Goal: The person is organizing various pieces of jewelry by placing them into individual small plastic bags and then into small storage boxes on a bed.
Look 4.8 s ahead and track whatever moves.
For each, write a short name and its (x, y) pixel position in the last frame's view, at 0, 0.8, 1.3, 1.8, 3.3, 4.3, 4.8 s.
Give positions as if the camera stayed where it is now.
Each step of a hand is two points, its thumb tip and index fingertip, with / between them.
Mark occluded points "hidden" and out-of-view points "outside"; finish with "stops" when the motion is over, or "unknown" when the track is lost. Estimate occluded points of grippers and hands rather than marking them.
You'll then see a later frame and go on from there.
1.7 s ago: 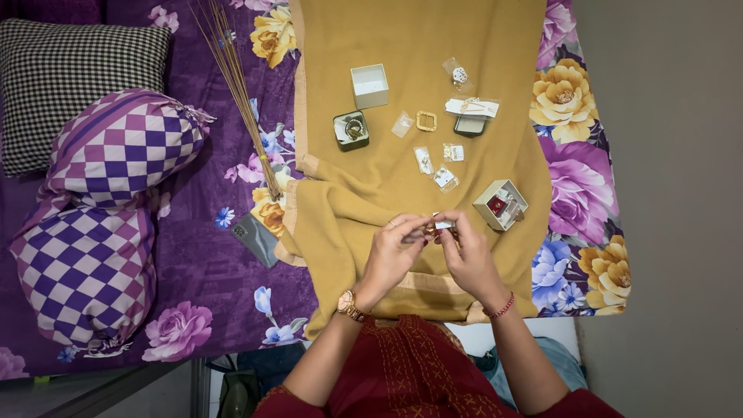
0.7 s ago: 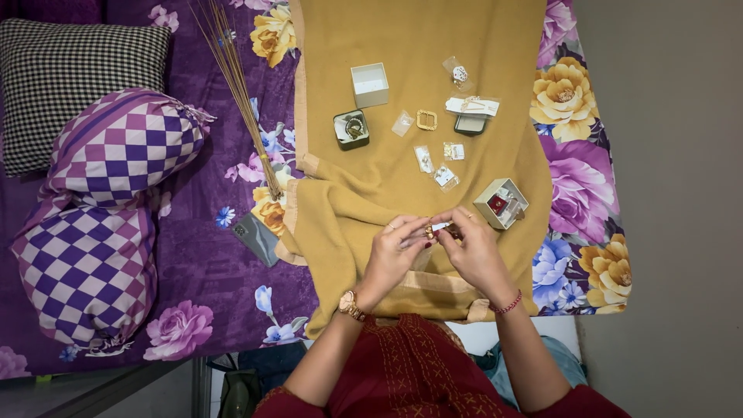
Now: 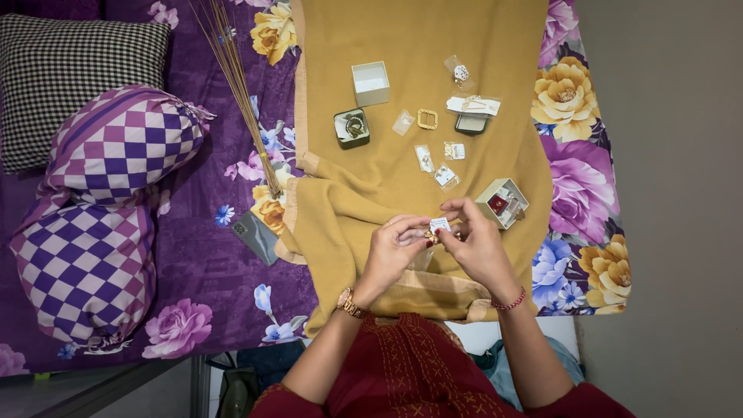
gold earrings on white card: (438, 229) (432, 230) (422, 234) (423, 233) (416, 233) (410, 241) (407, 248)
left hand: (431, 243)/(428, 217) (425, 241)/(428, 216) (424, 242)/(428, 216) (428, 245)/(427, 211) (417, 242)/(427, 212) (414, 245)/(424, 215) (409, 235)/(398, 215)
right hand: (442, 233)/(446, 206) (434, 233)/(430, 220) (432, 234)/(422, 231) (439, 230)/(432, 215) (434, 228)/(429, 226) (429, 237)/(424, 228) (426, 234)/(422, 222)

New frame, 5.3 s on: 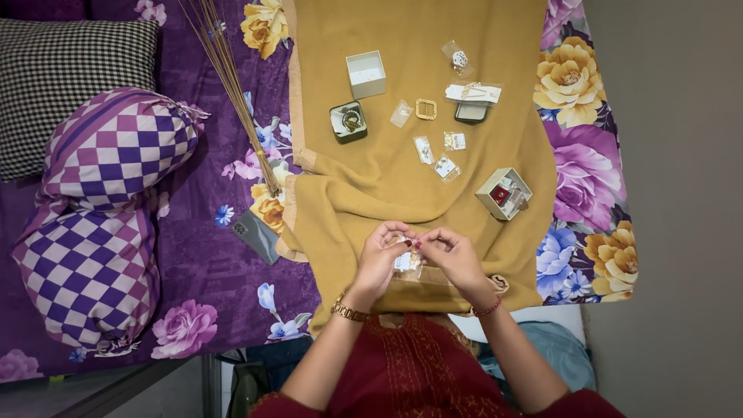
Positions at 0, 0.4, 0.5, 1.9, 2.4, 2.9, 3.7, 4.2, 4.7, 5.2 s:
gold earrings on white card: (406, 260) (436, 268) (445, 268) (498, 191) hidden hidden hidden hidden hidden hidden
small clear plastic bag: (409, 259) (439, 266) (448, 266) (498, 190) hidden hidden hidden hidden hidden hidden
cream compartment jewelry box: (504, 194) (504, 194) (504, 194) (496, 192) (454, 193) (446, 193) stops
small bagged earring card: (446, 168) (446, 168) (446, 168) (446, 168) (446, 168) (446, 168) (446, 168) (446, 168) (439, 163) (453, 185)
left hand: (410, 245)/(406, 226) (433, 248)/(432, 232) (442, 249)/(442, 231) (477, 210)/(472, 199) (435, 207)/(435, 208) (436, 212)/(428, 207) (441, 215)/(439, 195) (447, 213)/(438, 194) (442, 215)/(433, 193) (439, 209)/(427, 193)
right hand: (421, 248)/(418, 241) (446, 259)/(453, 243) (456, 259)/(462, 244) (501, 201)/(493, 191) (470, 198)/(468, 195) (445, 200)/(444, 193) (444, 216)/(447, 192) (454, 197)/(458, 195) (433, 169)/(437, 158) (457, 180)/(466, 174)

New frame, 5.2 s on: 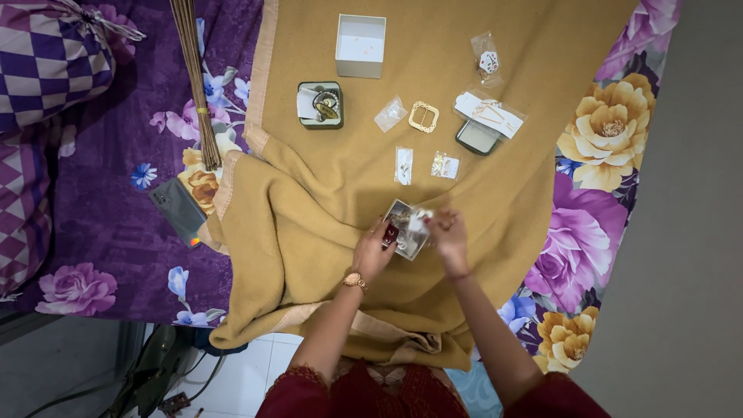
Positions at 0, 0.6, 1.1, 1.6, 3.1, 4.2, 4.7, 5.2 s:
small bagged earring card: (420, 221) (405, 218) hidden hidden hidden hidden hidden hidden
square bagged card with gold earrings: (445, 166) (445, 166) (445, 166) (438, 177) hidden (419, 238) stops
narrow bagged jewelry card: (404, 165) (404, 165) (404, 165) (404, 165) (404, 165) (419, 186) (406, 236) (405, 224)
left hand: (395, 244)/(389, 220) (400, 243)/(398, 217) (408, 246)/(403, 219) (410, 241)/(409, 209) (418, 242)/(418, 217) (399, 248)/(393, 223) (407, 251)/(406, 218) (398, 236)/(405, 210)
right hand: (426, 219)/(440, 212) (407, 220)/(413, 224) (444, 187)/(449, 186) (446, 177)/(445, 169) (417, 232)/(416, 217) (426, 202)/(424, 187) (408, 240)/(407, 222) (483, 165)/(491, 159)

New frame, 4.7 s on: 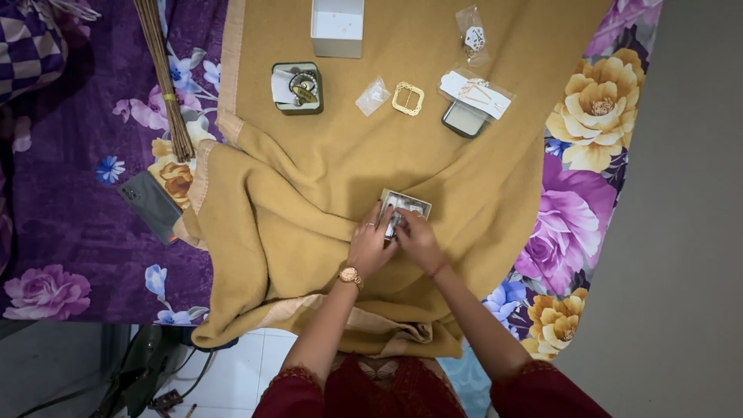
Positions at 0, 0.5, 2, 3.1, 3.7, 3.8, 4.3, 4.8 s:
cream compartment jewelry box: (404, 217) (402, 217) (366, 183) (364, 170) stops
bagged round brooch: (474, 37) (474, 37) (471, 41) (362, 177) stops
dark green box lid: (464, 118) (464, 118) (464, 118) (464, 118) (464, 118) (464, 118) (432, 144) (413, 190)
left hand: (395, 240)/(393, 206) (385, 224)/(392, 198) (351, 194)/(335, 170) (350, 196)/(346, 160) (367, 194)/(354, 167) (366, 195)/(353, 166) (357, 193)/(349, 166) (365, 187)/(367, 163)
right hand: (396, 228)/(394, 210) (471, 149)/(479, 142) (473, 52)/(490, 45) (367, 176)/(361, 163) (413, 145)/(421, 126) (425, 143)/(437, 110) (431, 153)/(439, 148) (423, 165)/(414, 164)

